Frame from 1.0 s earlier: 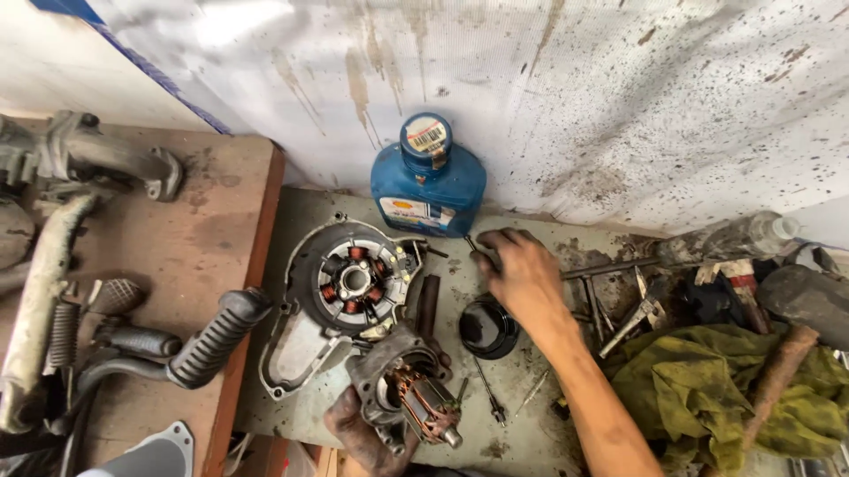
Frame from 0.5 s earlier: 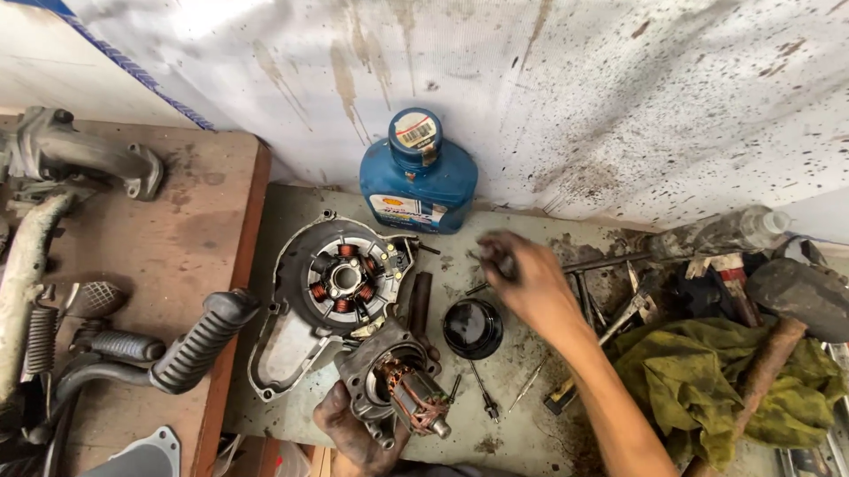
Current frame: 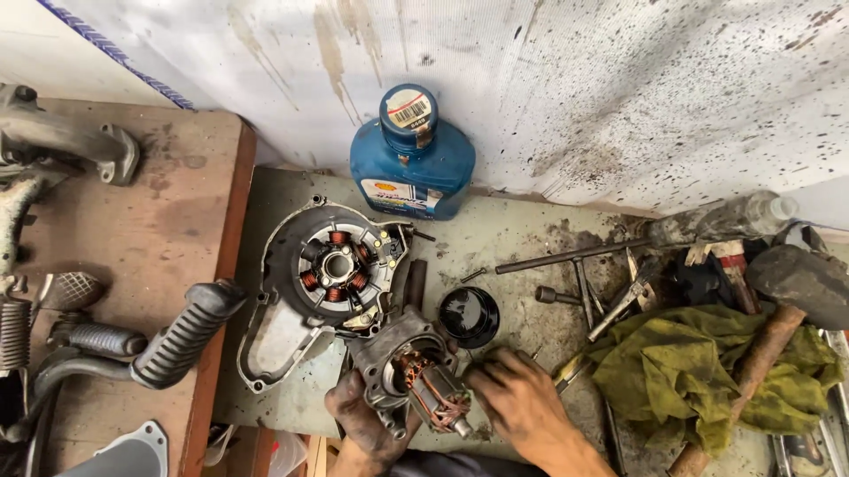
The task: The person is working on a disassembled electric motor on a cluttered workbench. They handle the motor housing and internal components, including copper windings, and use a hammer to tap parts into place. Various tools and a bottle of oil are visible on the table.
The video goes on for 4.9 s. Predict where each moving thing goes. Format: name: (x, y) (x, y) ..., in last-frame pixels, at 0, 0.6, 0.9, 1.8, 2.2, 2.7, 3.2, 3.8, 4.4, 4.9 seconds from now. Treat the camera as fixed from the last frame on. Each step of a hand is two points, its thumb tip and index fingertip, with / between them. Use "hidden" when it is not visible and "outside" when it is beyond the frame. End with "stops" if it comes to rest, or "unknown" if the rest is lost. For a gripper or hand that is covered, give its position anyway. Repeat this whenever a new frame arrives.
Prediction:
starter motor housing with copper armature: (414, 374) (488, 367) (491, 341) (483, 315) (490, 312) (496, 312) (505, 313) (550, 327) stops
left hand: (355, 463)/(393, 407) (436, 354)/(462, 318) (456, 416)/(423, 324) (443, 359)/(433, 307) (447, 353)/(442, 303) (451, 344)/(450, 304) (474, 341)/(446, 282) (477, 336)/(491, 296) (427, 367)/(446, 317) (432, 314)/(447, 288)
right hand: (483, 399)/(471, 377) (491, 403)/(481, 341) (483, 367)/(499, 293) (499, 348)/(503, 278) (494, 341)/(509, 277) (502, 342)/(516, 278) (492, 363)/(530, 281) (575, 375)/(601, 289) (472, 260)/(458, 244) (436, 240)/(431, 235)

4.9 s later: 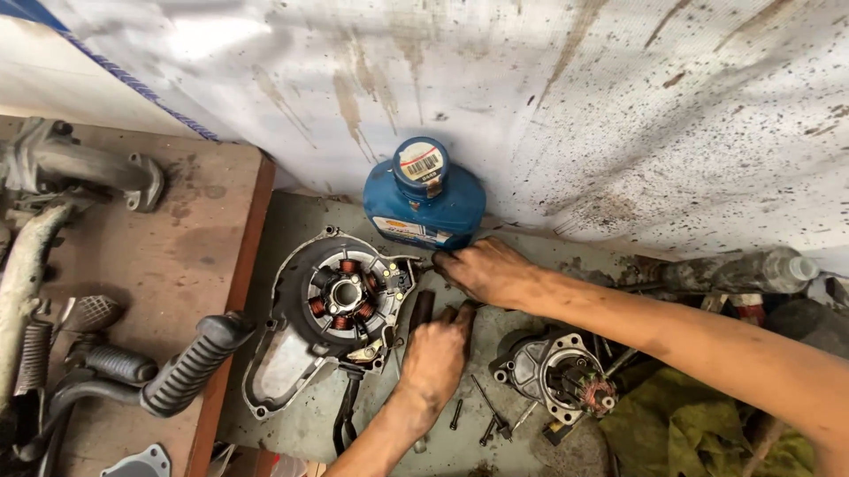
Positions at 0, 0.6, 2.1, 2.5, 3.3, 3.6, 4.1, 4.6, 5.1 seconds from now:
rubber mallet with wooden handle: (809, 347) (809, 347) (809, 347) (809, 347) (809, 347) (809, 347) (807, 375) outside outside
thin pointed metal tool: (492, 408) (492, 408) hidden (513, 390) (542, 392) stops
olive green rag: (710, 427) (710, 427) (710, 427) (710, 427) (745, 409) (741, 421) (781, 417) outside outside
left hand: (443, 342)/(459, 316) (451, 422)/(460, 408) (469, 406)/(504, 390) (446, 397)/(489, 373) (559, 445)/(611, 445) (631, 470)/(618, 432) (730, 466)/(771, 405) outside outside
right hand: (451, 270)/(446, 264) (567, 419)/(556, 388) (523, 440)/(528, 417) (534, 435)/(536, 417) (650, 447)/(674, 404) outside/(842, 443) (761, 441)/(801, 423) outside outside

